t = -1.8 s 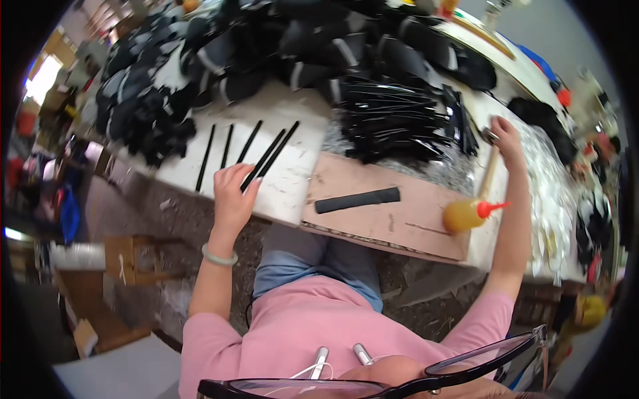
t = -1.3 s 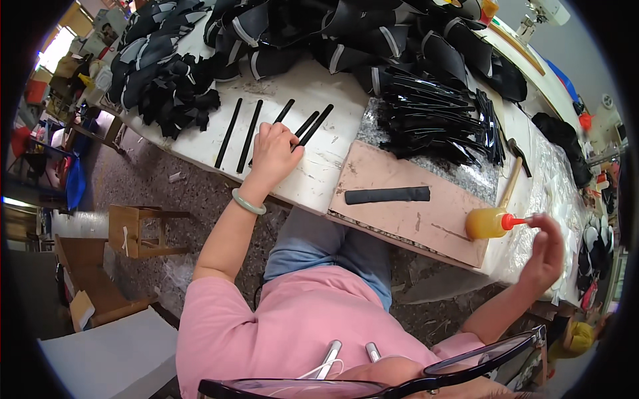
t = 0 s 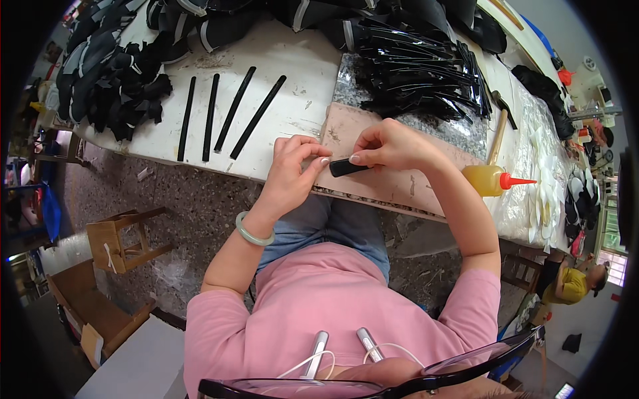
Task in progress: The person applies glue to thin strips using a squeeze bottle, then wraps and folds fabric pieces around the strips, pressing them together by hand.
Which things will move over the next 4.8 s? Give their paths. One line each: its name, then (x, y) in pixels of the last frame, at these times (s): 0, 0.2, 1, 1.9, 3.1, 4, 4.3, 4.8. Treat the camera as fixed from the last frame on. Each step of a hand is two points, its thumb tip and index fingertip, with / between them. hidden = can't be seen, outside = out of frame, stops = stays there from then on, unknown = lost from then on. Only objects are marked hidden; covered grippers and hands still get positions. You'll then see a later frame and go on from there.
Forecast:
black fabric piece: (351, 166) (355, 167) (380, 159) (385, 155) (474, 74) hidden hidden hidden
thin black strip: (349, 164) (356, 163) (387, 160) (404, 164) (477, 74) hidden hidden hidden
thin black strip: (258, 117) (258, 117) (258, 117) (258, 117) (258, 117) (275, 120) (401, 120) (354, 165)
left hand: (326, 164)/(326, 155) (331, 165)/(330, 157) (342, 173)/(369, 165) (356, 169)/(361, 161) (337, 154)/(335, 135) (269, 120)/(268, 104) (321, 154)/(319, 140) (324, 167)/(324, 160)
right hand: (356, 160)/(360, 159) (356, 161)/(362, 159) (410, 156)/(413, 152) (419, 170)/(431, 149) (479, 56)/(491, 66) (334, 150)/(333, 136) (371, 145)/(364, 127) (367, 167)/(371, 165)

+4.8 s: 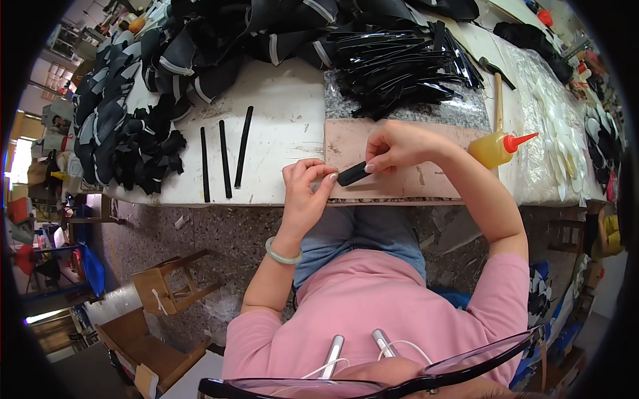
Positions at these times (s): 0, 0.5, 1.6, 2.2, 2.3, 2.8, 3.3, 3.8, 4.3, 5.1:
black fabric piece: (355, 174) (360, 170) (406, 150) (390, 173) (449, 187) (477, 59) (489, 50) hidden hidden hidden
thin black strip: (357, 171) (360, 170) (400, 148) (378, 173) (431, 186) (476, 59) (489, 50) hidden hidden hidden
left hand: (333, 180)/(332, 173) (338, 179)/(333, 173) (386, 175)/(391, 157) (370, 181)/(362, 160) (365, 167)/(354, 143) (375, 113)/(373, 99) (391, 106)/(389, 89) (343, 146)/(341, 130) (277, 172)/(275, 160) (150, 154)/(145, 150)
right hand: (372, 170)/(376, 167) (367, 165)/(372, 164) (418, 144)/(423, 137) (408, 180)/(408, 171) (453, 190)/(454, 179) (489, 57)/(486, 59) (517, 138)/(521, 130) (550, 188)/(569, 182) (468, 152)/(500, 130) (493, 163)/(509, 153)

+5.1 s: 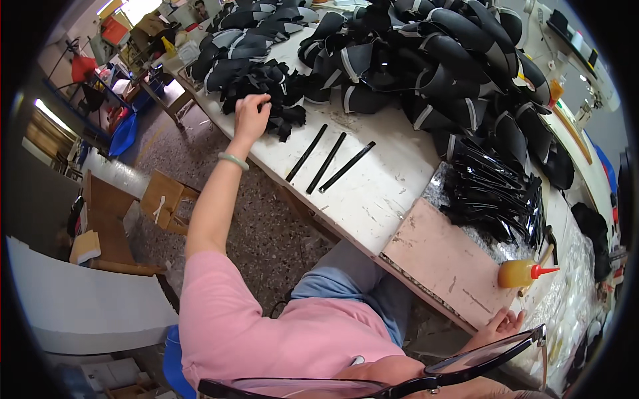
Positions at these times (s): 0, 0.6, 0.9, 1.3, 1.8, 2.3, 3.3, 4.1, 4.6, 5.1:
bundle of black fabric pieces: hidden (274, 53) (291, 76) (397, 244) (394, 279) (378, 279) (408, 247) (413, 269) (408, 276) (406, 279)
white tie band: hidden hidden (291, 76) (387, 252) (386, 289) (372, 294) (531, 315) hidden hidden hidden
left hand: (269, 106)/(268, 99) (280, 63)/(278, 64) (283, 62)/(308, 64) (383, 231)/(408, 246) (379, 264)/(406, 284) (387, 270)/(395, 269) (409, 209)/(431, 223) (409, 274)/(420, 253) (403, 279)/(412, 254) (394, 282)/(411, 267)
right hand: (505, 311)/(521, 310) (436, 297)/(456, 286) (416, 283)/(424, 276) (385, 265)/(394, 259) (389, 299)/(399, 294) (377, 306)/(383, 302) (531, 317)/(539, 311) (409, 291)/(421, 276) (413, 291)/(414, 281) (404, 301)/(424, 276)

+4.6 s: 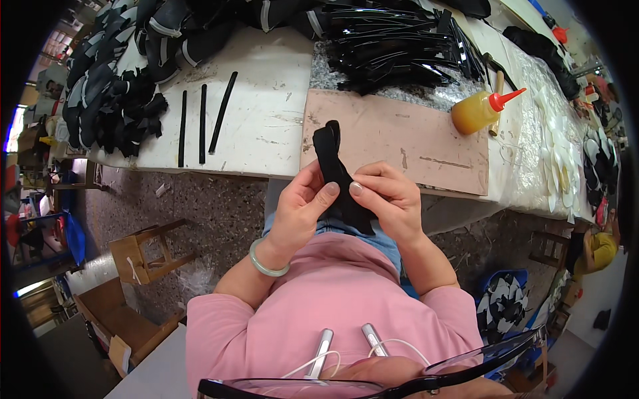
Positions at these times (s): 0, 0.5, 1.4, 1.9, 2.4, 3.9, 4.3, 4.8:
bundle of black fabric pieces: (339, 180) (335, 186) (327, 160) (326, 168) (349, 190) (386, 161) (486, 210) (474, 239)
small stack of black fabric pieces: hidden hidden hidden hidden hidden (284, 189) (243, 158) (365, 136)
left hand: (335, 186)/(332, 153) (329, 195)/(332, 169) (324, 197)/(337, 201) (330, 199)/(342, 208) (345, 224)/(350, 221) (298, 188)/(307, 179) (226, 155)/(232, 141) (378, 144)/(378, 141)
right hand: (356, 193)/(351, 181) (347, 211)/(351, 172) (339, 218)/(344, 206) (355, 209)/(356, 205) (351, 211)/(360, 175) (392, 176)/(386, 172) (495, 215)/(495, 196) (478, 237)/(466, 228)

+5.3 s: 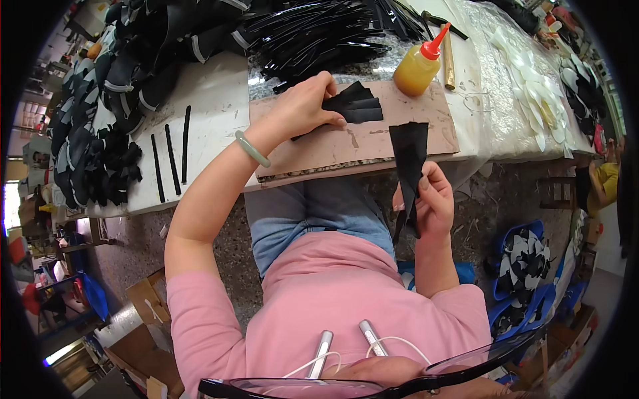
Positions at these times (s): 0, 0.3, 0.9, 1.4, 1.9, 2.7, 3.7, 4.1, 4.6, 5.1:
bundle of black fabric pieces: (408, 172) (396, 164) (323, 182) (313, 202) (310, 203) (273, 209) (239, 225) (271, 210) (250, 207) (287, 210)
small stack of black fabric pieces: (339, 107) (336, 103) (327, 109) stops
black fabric piece: hidden hidden hidden hidden hidden (440, 108) (336, 139) stops
left hand: (342, 121)/(331, 104) (332, 121)/(325, 109) (324, 188)/(329, 185) (313, 202)/(316, 204) (304, 211)/(299, 213) (257, 218)/(253, 221) (218, 214)/(236, 200) (265, 202)/(274, 191) (238, 190)/(246, 185) (285, 226)/(289, 216)
right hand: (422, 181)/(419, 174) (411, 163)/(405, 157) (339, 187)/(340, 173) (327, 206)/(320, 191) (325, 190)/(318, 182) (449, 126)/(450, 114) (336, 151)/(339, 113) (363, 131)/(369, 109) (303, 261)/(284, 242) (294, 199)/(290, 163)

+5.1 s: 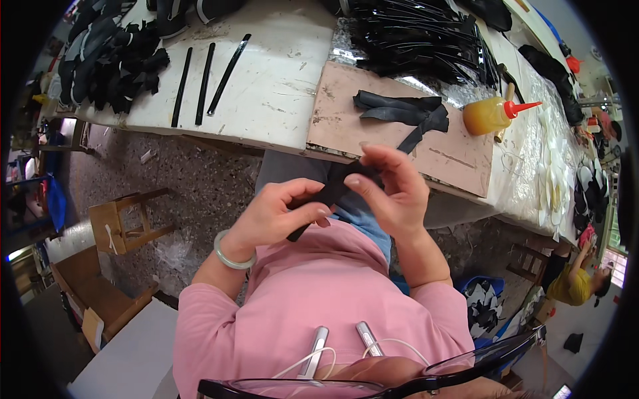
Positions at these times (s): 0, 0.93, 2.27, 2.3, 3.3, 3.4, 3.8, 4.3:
thin black strip: (205, 84) (205, 84) (494, 176) (498, 176) (350, 139) (350, 144) (341, 144) (335, 150)
bundle of black fabric pieces: (332, 192) (258, 81) stops
black fabric piece: (420, 131) (394, 135) (404, 130) (404, 130) (334, 131) (335, 133) (328, 136) (322, 143)
left hand: (321, 207)/(326, 197) (199, 96)/(186, 93) (381, 184)/(386, 161) (378, 179)/(384, 156) (303, 146)/(299, 113) (302, 145)/(300, 116) (288, 128)/(300, 120) (294, 139)/(303, 128)
right hand: (348, 185)/(363, 147) (414, 132)/(416, 126) (506, 184)/(486, 163) (510, 184)/(490, 163) (361, 128)/(373, 133) (357, 130)/(368, 135) (344, 135)/(355, 135) (341, 138)/(353, 140)

